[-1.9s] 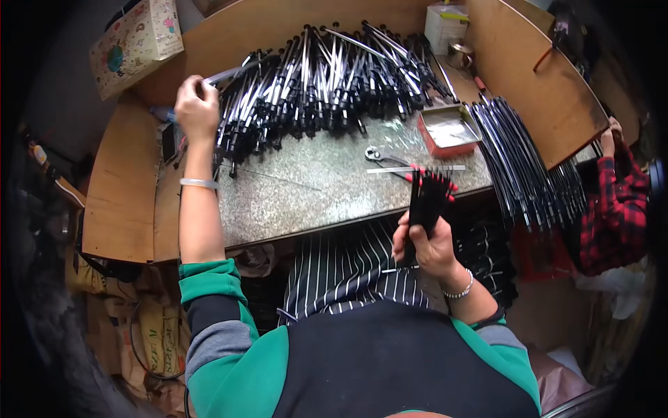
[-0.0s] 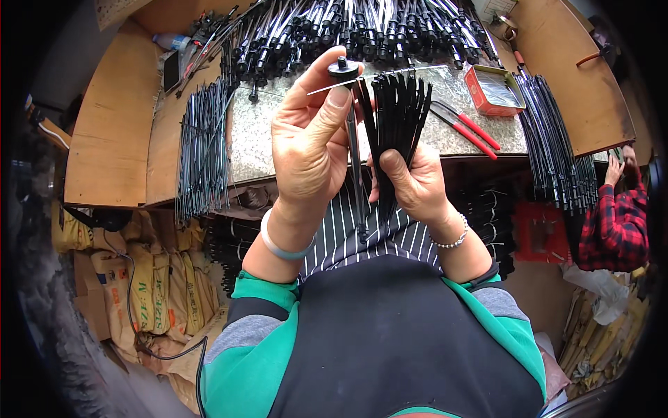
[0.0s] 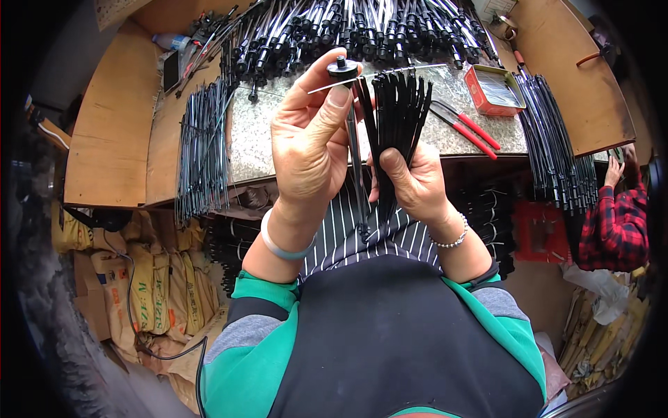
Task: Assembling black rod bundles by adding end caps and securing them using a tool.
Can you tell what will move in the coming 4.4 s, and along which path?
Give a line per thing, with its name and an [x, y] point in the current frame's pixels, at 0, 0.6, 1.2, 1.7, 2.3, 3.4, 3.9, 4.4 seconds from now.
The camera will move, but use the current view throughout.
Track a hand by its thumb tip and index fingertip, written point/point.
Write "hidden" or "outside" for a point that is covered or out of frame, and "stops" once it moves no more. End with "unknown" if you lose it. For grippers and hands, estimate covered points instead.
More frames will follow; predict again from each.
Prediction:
metal shaft with black end caps: [354, 146] [368, 150] [376, 137] [385, 124] [387, 143] [382, 146] [390, 152] [392, 155]
bunch of thin black ribs: [397, 131] [390, 136] [389, 140] [391, 139] [393, 146] [390, 150] [393, 154] [396, 159]
left hand: [338, 90]/[335, 49] [352, 91]/[354, 59] [354, 81]/[380, 68] [373, 92]/[368, 64] [371, 91]/[384, 74] [370, 106]/[373, 81] [371, 111]/[382, 83] [358, 115]/[386, 93]
right hand: [384, 154]/[367, 155] [381, 151]/[369, 146] [386, 151]/[362, 132] [381, 149]/[383, 125] [391, 147]/[376, 131] [396, 146]/[400, 131] [400, 148]/[402, 134] [400, 153]/[402, 146]

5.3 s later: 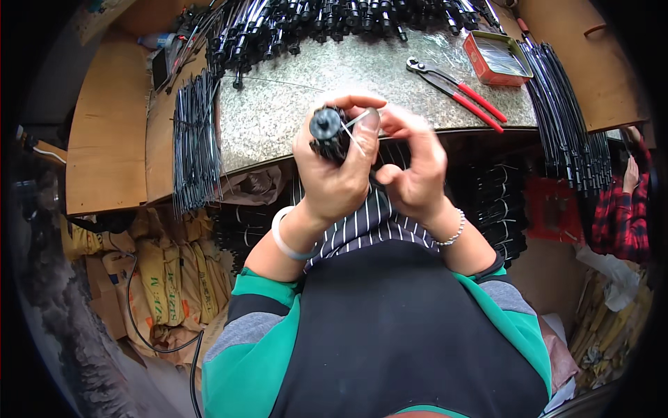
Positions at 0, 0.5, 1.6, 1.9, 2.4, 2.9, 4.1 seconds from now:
metal shaft with black end caps: [330, 141] [380, 180] [300, 125] [307, 142] [309, 143] [318, 142] [497, 85]
bunch of thin black ribs: [332, 149] [376, 184] [301, 132] [307, 149] [308, 150] [317, 150] [444, 100]
red-handled pincers: [454, 90] [454, 90] [406, 114] [394, 176] [397, 159] [393, 162] [472, 97]
left hand: [377, 125]/[373, 101] [392, 162]/[394, 132] [328, 107]/[327, 97] [338, 118]/[341, 101] [343, 128]/[346, 109] [351, 124]/[357, 114] [397, 142]/[421, 143]
right hand: [371, 177]/[392, 109] [406, 156]/[416, 188] [451, 150]/[472, 132] [439, 249]/[431, 212] [429, 207]/[422, 158] [429, 195]/[407, 145] [469, 78]/[433, 62]

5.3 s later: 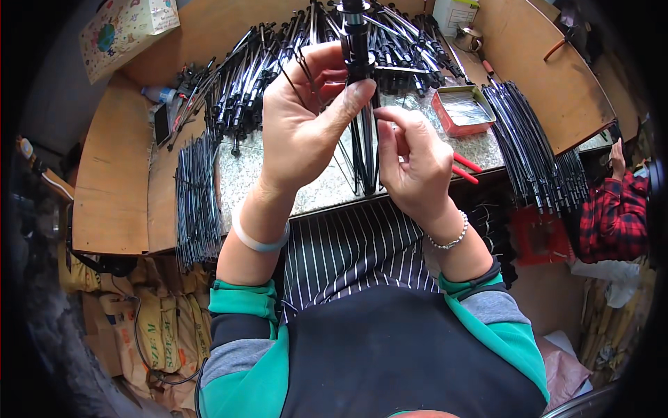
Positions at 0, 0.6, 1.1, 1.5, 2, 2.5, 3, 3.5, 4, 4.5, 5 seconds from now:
metal shaft with black end caps: [361, 99] [365, 96] [353, 101] [354, 99] [348, 104] [344, 106] [351, 104] [349, 105] [371, 108] [363, 120] [368, 113]
bunch of thin black ribs: [363, 141] [367, 149] [362, 152] [368, 148] [367, 151] [363, 157] [362, 156] [356, 153] [368, 136] [370, 166] [372, 164]
left hand: [367, 89]/[350, 39] [365, 99]/[360, 55] [356, 114]/[344, 73] [358, 120]/[348, 82] [368, 129]/[337, 98] [362, 128]/[336, 95] [359, 125]/[336, 93] [368, 119]/[336, 88] [398, 132]/[348, 59] [356, 128]/[327, 49] [374, 131]/[379, 88]
right hand: [384, 128]/[403, 90] [367, 134]/[399, 89] [366, 142]/[378, 125] [378, 150]/[381, 135] [364, 162]/[368, 129] [369, 159]/[370, 132] [373, 151]/[373, 123] [361, 149]/[371, 111] [368, 145]/[383, 103] [373, 156]/[350, 117] [374, 164]/[380, 139]

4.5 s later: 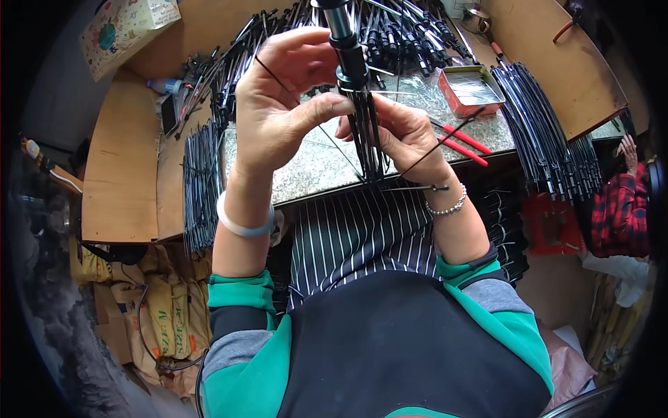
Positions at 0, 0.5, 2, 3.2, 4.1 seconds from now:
metal shaft with black end caps: [358, 94] [360, 86] [321, 159] [310, 183] [309, 169]
bunch of thin black ribs: [367, 141] [369, 139] [331, 182] [313, 192] [311, 177]
red-handled pincers: [443, 134] [443, 134] [443, 134] [436, 127] [383, 169]
left hand: [349, 101]/[316, 25] [368, 104]/[371, 60] [370, 169]/[361, 138] [334, 171]/[342, 152] [329, 159]/[337, 144]
right hand: [371, 132]/[347, 93] [373, 140]/[379, 115] [377, 211]/[361, 179] [447, 147]/[456, 138] [415, 197]/[418, 176]

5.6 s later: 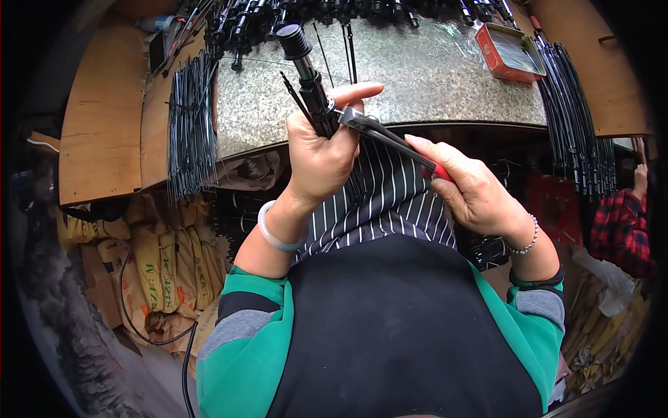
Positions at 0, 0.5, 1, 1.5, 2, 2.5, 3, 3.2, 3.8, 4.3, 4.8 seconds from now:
metal shaft with black end caps: [322, 115] [312, 105] [435, 209] [560, 89] hidden hidden hidden hidden hidden hidden hidden
bunch of thin black ribs: [325, 127] [318, 117] [401, 168] [558, 81] hidden hidden hidden hidden hidden hidden hidden
red-handled pincers: [402, 146] [423, 119] [464, 82] stops
white plastic tie strap: hidden hidden hidden hidden hidden hidden hidden hidden [378, 66] [525, 91] [562, 96]
left hand: [363, 105]/[376, 88] [358, 110]/[368, 72] [438, 218]/[487, 181] [345, 186]/[352, 171] [287, 199]/[282, 194] [273, 161]/[271, 157] [271, 158]/[271, 156] [280, 159]/[281, 156] unknown
right hand: [436, 184]/[417, 143] [447, 155]/[449, 142] [426, 128]/[385, 138] [553, 82]/[565, 57] [575, 98]/[583, 85] [561, 112]/[568, 98] [546, 115]/[555, 102] [524, 121]/[533, 103] [350, 54]/[339, 36] [495, 88]/[477, 100] [539, 234]/[495, 189]

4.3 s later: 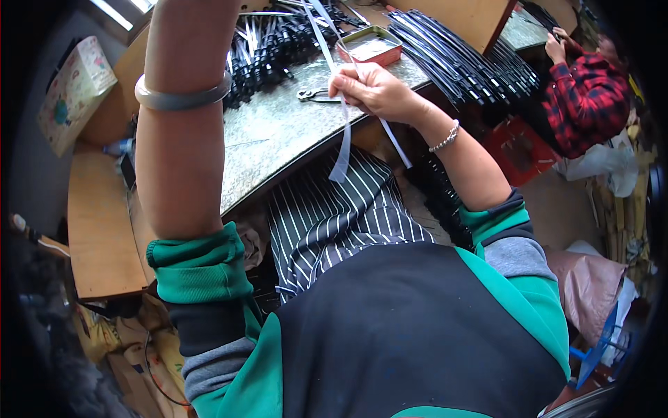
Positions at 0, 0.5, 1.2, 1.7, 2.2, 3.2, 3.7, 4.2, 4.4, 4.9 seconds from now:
white plastic tie strap: [334, 68] [414, 47] [457, 42] [444, 48] [414, 36] [228, 134] [258, 96] [263, 148] [263, 152] [254, 139]
large bundle of assembled black rod frames: [438, 54] [438, 54] [445, 70] [440, 79] [405, 63] [250, 40] [276, 149] [275, 148] [277, 149] [271, 143]
right hand: [336, 82]/[335, 99] [446, 151]/[391, 148] [450, 37]/[453, 46] [447, 50]/[441, 60] [429, 20]/[416, 31] [256, 68]/[239, 65] [251, 98]/[266, 116] [262, 129]/[274, 123] [261, 129]/[272, 121] [251, 113]/[258, 126]

